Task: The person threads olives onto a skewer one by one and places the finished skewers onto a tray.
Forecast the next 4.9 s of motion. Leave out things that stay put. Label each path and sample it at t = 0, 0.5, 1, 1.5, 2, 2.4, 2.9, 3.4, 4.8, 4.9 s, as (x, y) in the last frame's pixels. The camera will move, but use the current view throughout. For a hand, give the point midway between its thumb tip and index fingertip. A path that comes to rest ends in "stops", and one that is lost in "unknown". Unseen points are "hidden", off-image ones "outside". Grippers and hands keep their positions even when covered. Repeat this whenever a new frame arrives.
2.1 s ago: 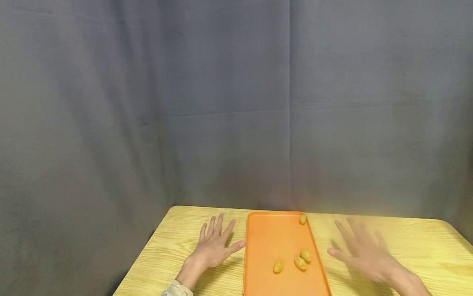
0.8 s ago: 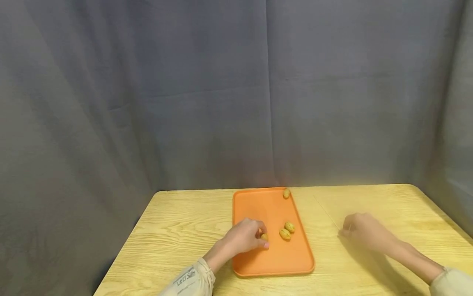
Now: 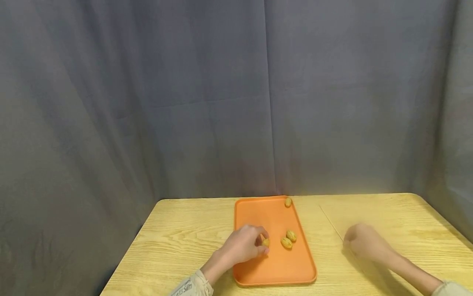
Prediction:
thin wooden skewer: (337, 233) (336, 234) (320, 232) (303, 226) (294, 232) (292, 234) (291, 236) (290, 237) (286, 238) (286, 238)
green olive: (266, 243) (265, 233) (261, 221) (255, 218) (253, 216) (253, 218) (252, 219) (254, 220) (262, 227) (264, 228)
left hand: (268, 239) (267, 229) (263, 217) (255, 213) (252, 212) (253, 212) (252, 213) (255, 214) (262, 226) (263, 227)
right hand: (340, 240) (336, 240) (324, 240) (320, 234) (318, 237) (318, 239) (318, 240) (315, 242) (309, 243) (309, 243)

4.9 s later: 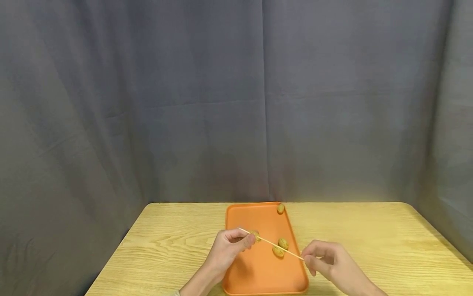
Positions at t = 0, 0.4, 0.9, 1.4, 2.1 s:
thin wooden skewer: (277, 246) (273, 249) (264, 244) (256, 238) (261, 228)
green olive: (255, 235) (259, 241) (260, 242) (262, 243) (271, 235)
right hand: (301, 251) (297, 257) (286, 251) (274, 246) (280, 237)

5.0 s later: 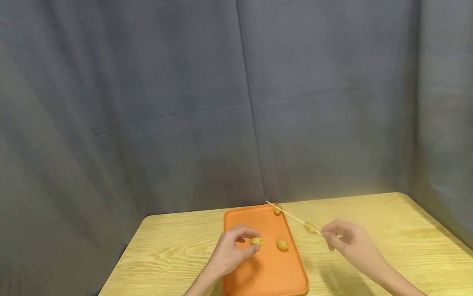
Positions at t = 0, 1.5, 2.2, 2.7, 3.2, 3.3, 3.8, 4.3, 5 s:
thin wooden skewer: (299, 220) (288, 245) (286, 250) (285, 253) (281, 259) (281, 259) (279, 261) (277, 261) (272, 265)
green olive: (310, 228) (306, 252) (303, 257) (301, 260) (298, 267) (298, 267) (296, 269) (293, 269) (289, 274)
green olive: (256, 242) (247, 232) (251, 238) (253, 244) (255, 251) (256, 251) (261, 255) (266, 257) (272, 264)
left hand: (260, 234) (249, 226) (253, 232) (254, 239) (257, 245) (258, 246) (263, 249) (268, 250) (273, 255)
right hand: (318, 229) (316, 250) (313, 254) (312, 256) (310, 260) (310, 260) (308, 263) (306, 264) (301, 268)

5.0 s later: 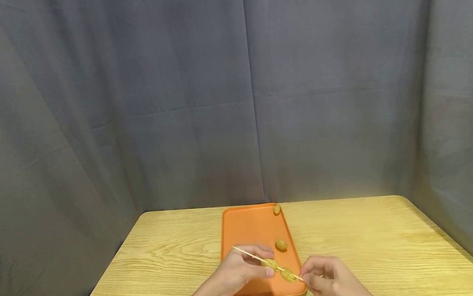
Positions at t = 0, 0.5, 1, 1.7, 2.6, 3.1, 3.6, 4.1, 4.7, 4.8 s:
thin wooden skewer: (271, 266) (274, 254) (291, 233) (311, 218) (309, 224) (307, 224) (300, 222) (290, 229) stops
green olive: (288, 275) (289, 264) (302, 242) (320, 228) (320, 233) (317, 231) (313, 231) (306, 239) stops
green olive: (271, 265) (272, 254) (288, 231) (307, 217) (307, 224) (303, 222) (297, 220) (290, 229) stops
green olive: (281, 246) (281, 246) (281, 246) (281, 246) (282, 246) (270, 229) (255, 210) (251, 205) stops
left hand: (272, 256) (265, 239) (259, 233) (272, 228) (280, 240) (271, 225) (254, 204) (251, 201) stops
right hand: (300, 269) (301, 262) (312, 242) (329, 229) (328, 232) (325, 230) (323, 232) (318, 239) stops

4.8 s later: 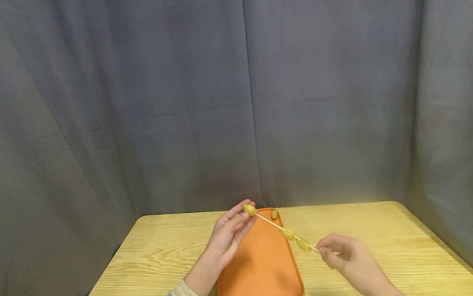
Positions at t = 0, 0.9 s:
left hand: (249, 204) (256, 210)

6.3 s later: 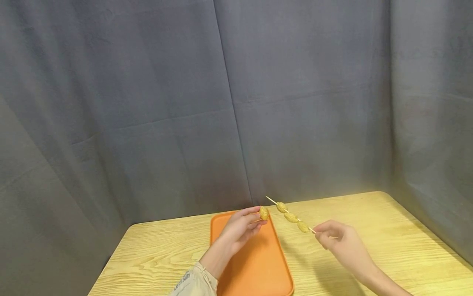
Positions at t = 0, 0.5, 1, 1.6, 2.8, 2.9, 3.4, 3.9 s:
thin wooden skewer: (294, 217) (288, 223) (284, 227) (278, 233) (276, 236) stops
green olive: (303, 227) (298, 232) (294, 237) (290, 243) (289, 247) stops
green olive: (291, 217) (285, 223) (281, 228) (277, 235) (275, 238) stops
green olive: (281, 207) (275, 212) (270, 218) (266, 225) (264, 230) stops
green olive: (264, 213) (258, 220) (251, 223) (244, 218) (248, 218) (248, 218) (249, 221) (252, 224)
left hand: (261, 207) (256, 214) (250, 215) (244, 210) (247, 212) (248, 213) (251, 215) (252, 218)
right hand: (312, 227) (307, 233) (305, 238) (301, 243) (298, 246) stops

